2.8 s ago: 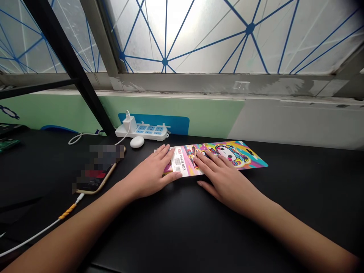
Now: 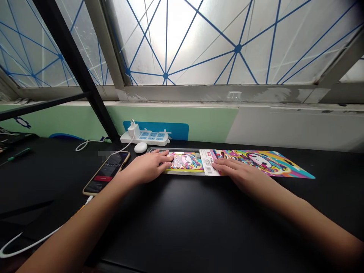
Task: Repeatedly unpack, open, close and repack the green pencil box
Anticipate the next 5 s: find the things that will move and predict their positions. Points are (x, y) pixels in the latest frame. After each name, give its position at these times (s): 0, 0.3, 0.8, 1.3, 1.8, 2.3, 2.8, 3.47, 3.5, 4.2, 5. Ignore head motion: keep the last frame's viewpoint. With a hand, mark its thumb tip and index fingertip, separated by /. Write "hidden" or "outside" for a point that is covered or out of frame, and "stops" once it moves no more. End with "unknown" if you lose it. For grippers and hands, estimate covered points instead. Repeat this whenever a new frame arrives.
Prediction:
colorful cardboard backing card: (252, 163) (250, 162) (241, 160) (261, 160) (259, 164) (231, 206) (209, 194) (209, 194) (208, 194) (203, 193) (199, 187)
clear plastic blister tray: (192, 162) (190, 161) (182, 158) (181, 157) (181, 157) (183, 157) (193, 159) stops
green pencil box with cartoon lids: (185, 162) (186, 160) (178, 158) (175, 157) (175, 157) (179, 156) (189, 159) stops
left hand: (170, 164)/(173, 160) (180, 154)/(172, 160) (186, 160)/(189, 154) (182, 157)/(185, 154) (182, 158)/(186, 153) (180, 149)/(184, 152) (188, 153)/(194, 156) (185, 163)/(188, 154) stops
right hand: (230, 171)/(212, 168) (230, 169)/(212, 165) (231, 169)/(208, 161) (243, 165)/(221, 156) (237, 170)/(215, 161) (202, 233)/(175, 213) (168, 209)/(157, 192) (165, 216)/(158, 189) (164, 215)/(157, 188) (156, 209)/(155, 193) (157, 196)/(157, 185)

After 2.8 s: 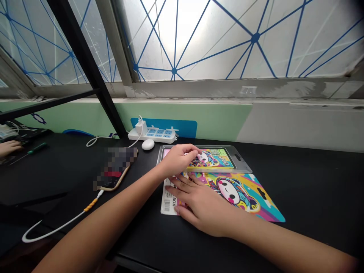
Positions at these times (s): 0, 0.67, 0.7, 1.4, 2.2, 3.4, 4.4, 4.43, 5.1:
colorful cardboard backing card: (219, 195) (219, 195) (218, 195) (212, 193) (208, 187) stops
green pencil box with cartoon lids: (198, 158) (199, 158) (199, 158) (198, 159) (199, 159) (200, 158) (204, 157) (205, 161) (216, 192)
left hand: (197, 151)/(203, 155) (193, 162)/(197, 153) (193, 162)/(197, 153) (194, 161)/(198, 153) (193, 160)/(198, 154) (193, 158)/(197, 152) (184, 162)/(185, 152) (183, 165)/(186, 155) (176, 202)/(178, 171)
right hand: (177, 208)/(165, 190) (173, 214)/(166, 187) (172, 213)/(165, 186) (165, 207)/(163, 191) (165, 194)/(165, 183) (212, 163)/(214, 153) (237, 167)/(229, 154) (241, 173)/(232, 158) (248, 218)/(243, 191)

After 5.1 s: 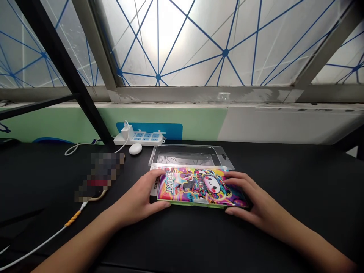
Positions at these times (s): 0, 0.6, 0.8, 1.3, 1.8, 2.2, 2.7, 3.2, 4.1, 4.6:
green pencil box with cartoon lids: (200, 188) (205, 194) (205, 194) (206, 193) (207, 188) (207, 189) (204, 190) (200, 187) (195, 184) (195, 187)
left hand: (165, 202)/(165, 172) (167, 209)/(162, 160) (168, 208)/(163, 159) (169, 205)/(162, 160) (170, 195)/(167, 171) (170, 185)/(174, 183) (170, 188)/(164, 183) (169, 207)/(164, 166) (167, 196)/(167, 168) (165, 198)/(166, 169)
right hand: (227, 208)/(223, 184) (235, 168)/(236, 169) (234, 171)/(237, 166) (239, 171)/(235, 174) (241, 215)/(234, 186) (237, 195)/(234, 183) (231, 182)/(228, 177) (191, 181)/(188, 177) (185, 176)/(183, 172) (191, 218)/(191, 221)

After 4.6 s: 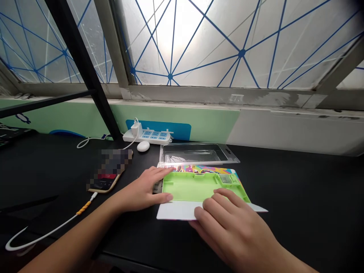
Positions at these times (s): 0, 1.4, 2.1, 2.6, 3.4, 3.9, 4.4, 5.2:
green pencil box with cartoon lids: (204, 189) (205, 190) (204, 187) (203, 186) (202, 174) (196, 151) (195, 152) (192, 154)
left hand: (172, 197)/(173, 168) (171, 200)/(175, 171) (160, 173)/(171, 170) (169, 197)/(169, 162) (180, 187)/(178, 155) (182, 160)/(174, 141) (181, 160)/(174, 144) (171, 159)/(179, 148)
right hand: (200, 220)/(199, 222) (231, 255)/(194, 207) (225, 197)/(217, 167) (218, 195)/(214, 163) (226, 188)/(216, 157) (208, 161)/(205, 144) (207, 160)/(204, 143) (188, 192)/(183, 179)

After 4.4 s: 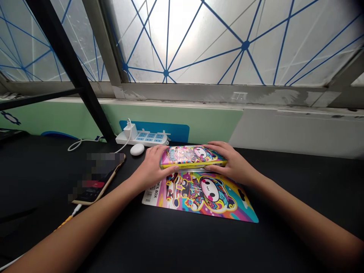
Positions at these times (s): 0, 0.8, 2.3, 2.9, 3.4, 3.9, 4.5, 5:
colorful cardboard backing card: (198, 193) (197, 191) hidden (271, 194) (273, 193) (269, 191) (271, 192) (278, 189)
clear plastic blister tray: (196, 161) (193, 160) (188, 171) (196, 177) stops
green pencil box with cartoon lids: (193, 157) (189, 159) (185, 170) (188, 175) stops
left hand: (177, 166)/(170, 148) (167, 164)/(175, 152) (167, 180)/(181, 168) (176, 182)/(190, 173) (182, 196)/(190, 172) (181, 196)/(191, 173) stops
right hand: (206, 166)/(203, 146) (184, 204)/(179, 188) unknown

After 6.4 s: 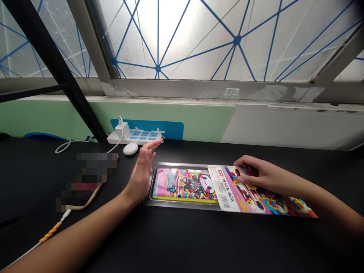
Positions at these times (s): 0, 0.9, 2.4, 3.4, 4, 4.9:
colorful cardboard backing card: (260, 191) (204, 187) (200, 186) (205, 173) (202, 180) (201, 185)
clear plastic blister tray: (197, 187) (194, 190) (199, 188) (204, 170) (200, 175) (200, 180)
green pencil box with cartoon lids: (192, 185) hidden hidden hidden (191, 173) (194, 178)
left hand: (142, 147)/(162, 142) (138, 146)/(161, 142) (158, 155)/(161, 153) (153, 147)/(161, 151) (170, 169)/(176, 171) (177, 193)/(180, 166)
right hand: (235, 178)/(234, 171) (176, 175)/(180, 170) (200, 170)/(203, 170) (203, 167)/(208, 158) (197, 184)/(198, 191) (185, 202)/(190, 200)

